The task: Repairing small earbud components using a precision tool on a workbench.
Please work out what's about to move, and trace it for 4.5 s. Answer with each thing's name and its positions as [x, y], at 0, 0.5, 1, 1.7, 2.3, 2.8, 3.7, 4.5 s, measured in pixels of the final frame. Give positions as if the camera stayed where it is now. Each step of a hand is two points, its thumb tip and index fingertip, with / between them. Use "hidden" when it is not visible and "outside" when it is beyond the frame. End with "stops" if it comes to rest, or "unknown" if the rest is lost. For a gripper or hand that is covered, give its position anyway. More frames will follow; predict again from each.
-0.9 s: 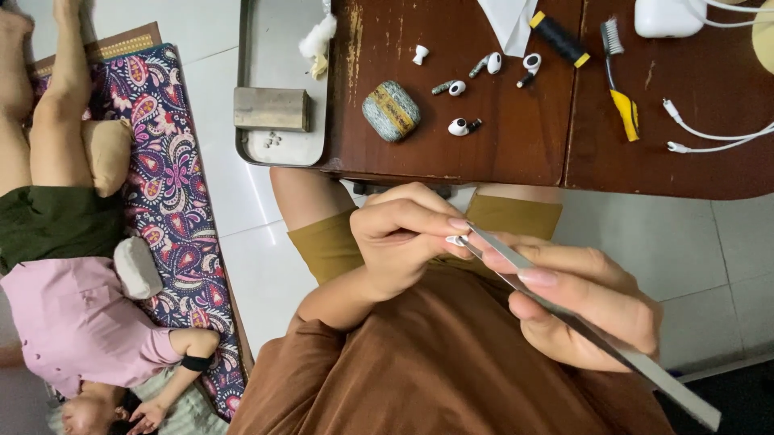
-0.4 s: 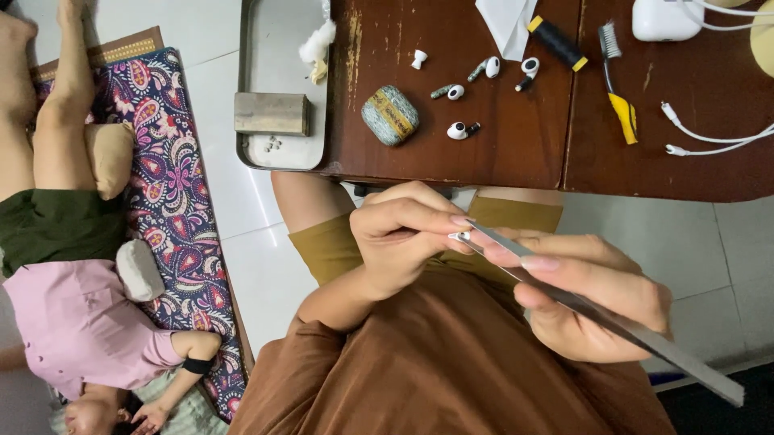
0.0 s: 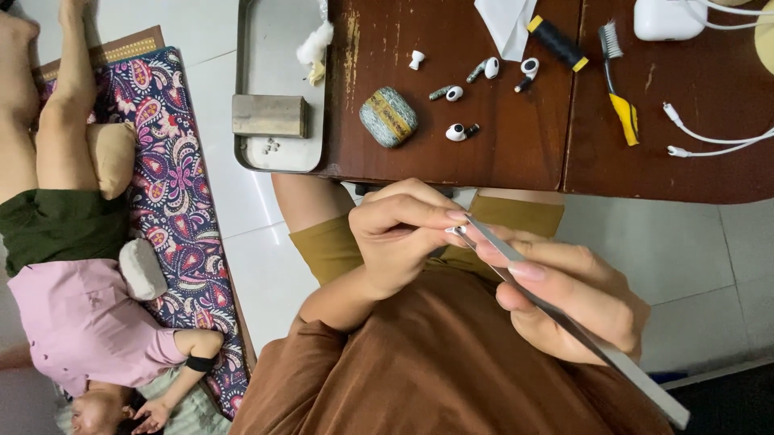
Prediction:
metal tweezers: [576, 326] [594, 303] [575, 312] [591, 307] [599, 298] [590, 291] [584, 286] [581, 287]
small white earbud tip: [456, 231] [460, 227] [460, 223] [463, 221] [466, 217] [466, 212] [466, 207] [466, 205]
left hand: [462, 231]/[457, 221] [468, 230]/[461, 218] [466, 226]/[461, 214] [464, 223]/[461, 211] [470, 221]/[465, 208] [473, 213]/[464, 206] [474, 210]/[462, 198] [475, 209]/[462, 197]
right hand: [503, 290]/[518, 266] [525, 278]/[529, 255] [506, 273]/[526, 255] [519, 268]/[529, 250] [526, 265]/[531, 245] [523, 257]/[524, 233] [515, 252]/[526, 228] [517, 251]/[525, 228]

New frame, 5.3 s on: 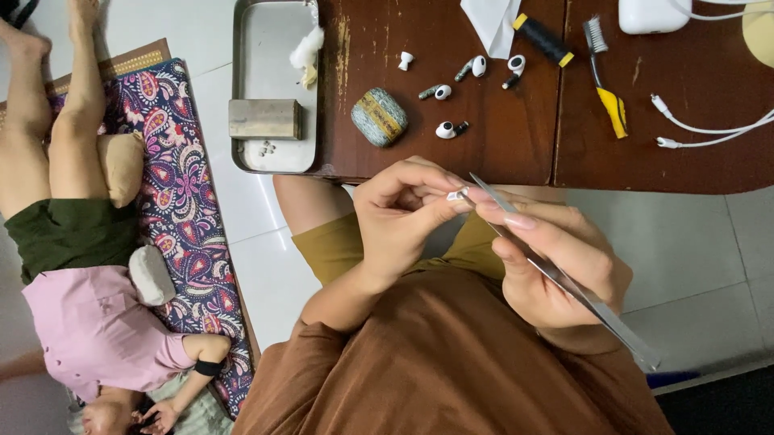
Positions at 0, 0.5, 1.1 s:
metal tweezers: [561, 277] [594, 253] [582, 242]
small white earbud tip: [456, 196] [460, 192] [441, 186]
left hand: [467, 200]/[450, 187] [470, 206]/[451, 186] [453, 193]/[435, 182]
right hand: [502, 240]/[517, 220] [539, 238]/[550, 209] [536, 224]/[562, 205]

